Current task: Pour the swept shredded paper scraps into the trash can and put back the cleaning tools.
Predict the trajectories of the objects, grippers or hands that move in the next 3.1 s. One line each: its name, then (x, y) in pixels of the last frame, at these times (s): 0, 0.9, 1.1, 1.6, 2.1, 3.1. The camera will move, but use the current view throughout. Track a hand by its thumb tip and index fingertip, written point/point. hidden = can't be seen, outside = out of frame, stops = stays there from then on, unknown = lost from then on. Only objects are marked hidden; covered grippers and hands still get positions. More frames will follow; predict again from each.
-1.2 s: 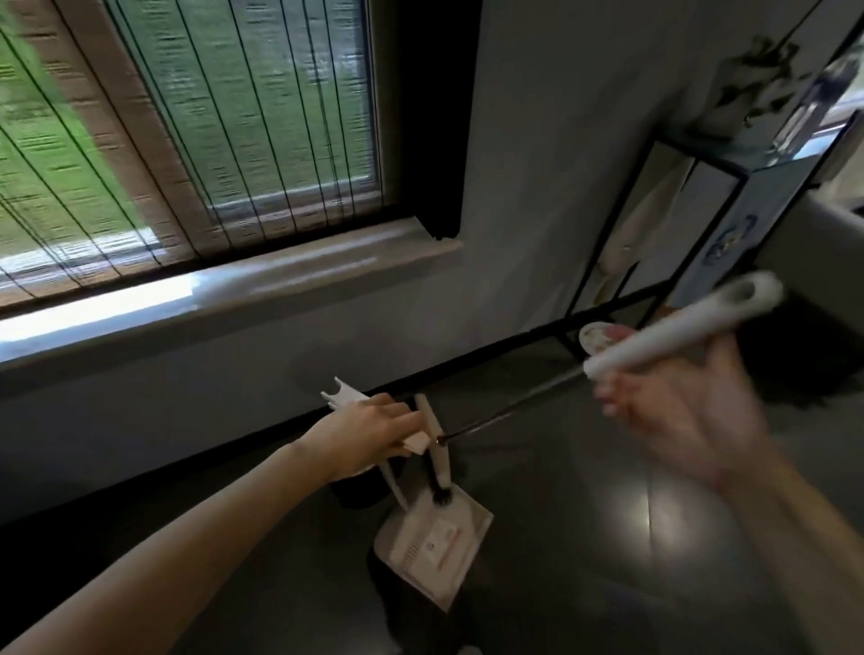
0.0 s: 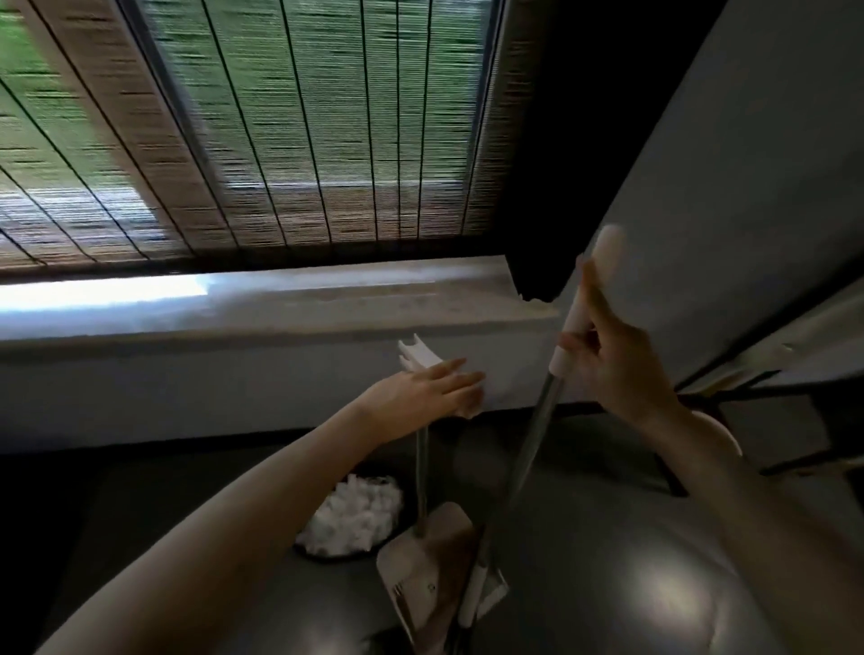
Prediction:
broom with metal pole and white grip: (537, 425) (526, 328) (492, 313) (477, 311) (464, 355) (467, 352)
beige long-handled dustpan: (425, 551) (457, 423) (439, 400) (425, 400) stops
left hand: (439, 399)/(488, 377) (440, 357)/(479, 341) (455, 348)/(478, 333) (473, 357)/(471, 313) (477, 368)/(477, 331) (475, 363)/(467, 319)
right hand: (558, 332)/(587, 256) (523, 280)/(546, 218) (489, 271)/(503, 215) (478, 267)/(487, 212) (460, 291)/(463, 234) (480, 286)/(478, 241)

